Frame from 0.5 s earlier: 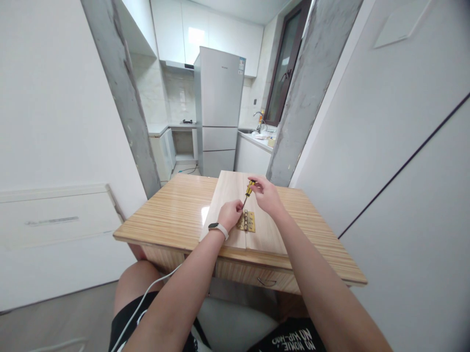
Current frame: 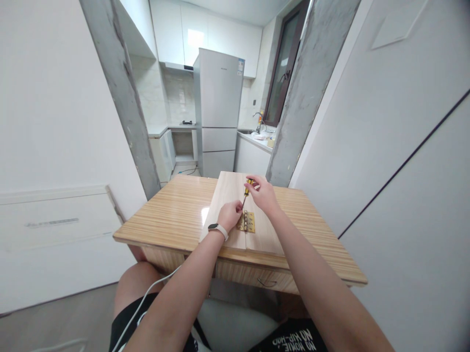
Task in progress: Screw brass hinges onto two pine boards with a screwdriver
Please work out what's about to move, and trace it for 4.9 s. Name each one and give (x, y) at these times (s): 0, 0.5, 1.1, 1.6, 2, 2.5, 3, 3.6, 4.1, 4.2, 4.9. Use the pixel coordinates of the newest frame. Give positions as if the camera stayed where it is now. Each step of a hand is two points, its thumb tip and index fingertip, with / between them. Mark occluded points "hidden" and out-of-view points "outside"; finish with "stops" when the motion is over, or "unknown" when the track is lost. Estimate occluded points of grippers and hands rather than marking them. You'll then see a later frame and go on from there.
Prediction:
left hand: (241, 212)/(243, 211) (241, 212)/(243, 211) (241, 212)/(243, 211) (241, 212)/(243, 211) (241, 212)/(244, 211) (241, 210)/(244, 205) (249, 189)/(249, 183) (248, 190)/(252, 178) stops
right hand: (247, 183)/(245, 178) (243, 183)/(244, 179) (245, 182)/(247, 180) (246, 181)/(244, 177) (243, 182)/(243, 177) (246, 183)/(244, 178) (244, 184)/(244, 177) (261, 210)/(263, 207) stops

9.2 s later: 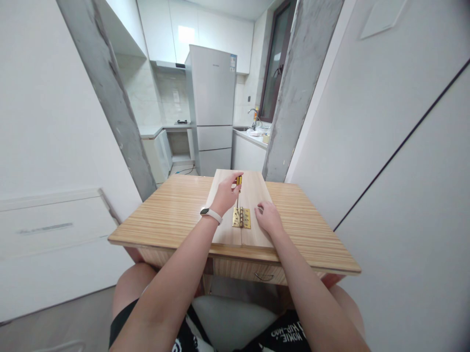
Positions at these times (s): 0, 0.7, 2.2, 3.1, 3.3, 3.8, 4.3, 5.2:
left hand: (239, 187)/(244, 175) (240, 187)/(244, 176) (240, 188)/(247, 179) (239, 201)/(237, 191) (234, 209)/(237, 205) (236, 207)/(237, 210) (235, 206)/(236, 209) (232, 223)/(227, 203)
right hand: (257, 208)/(257, 208) (257, 208)/(257, 209) (258, 208)/(257, 209) (235, 183)/(234, 180) (236, 178)/(235, 186) (237, 172)/(236, 187) (233, 176)/(229, 181) (230, 178)/(230, 181)

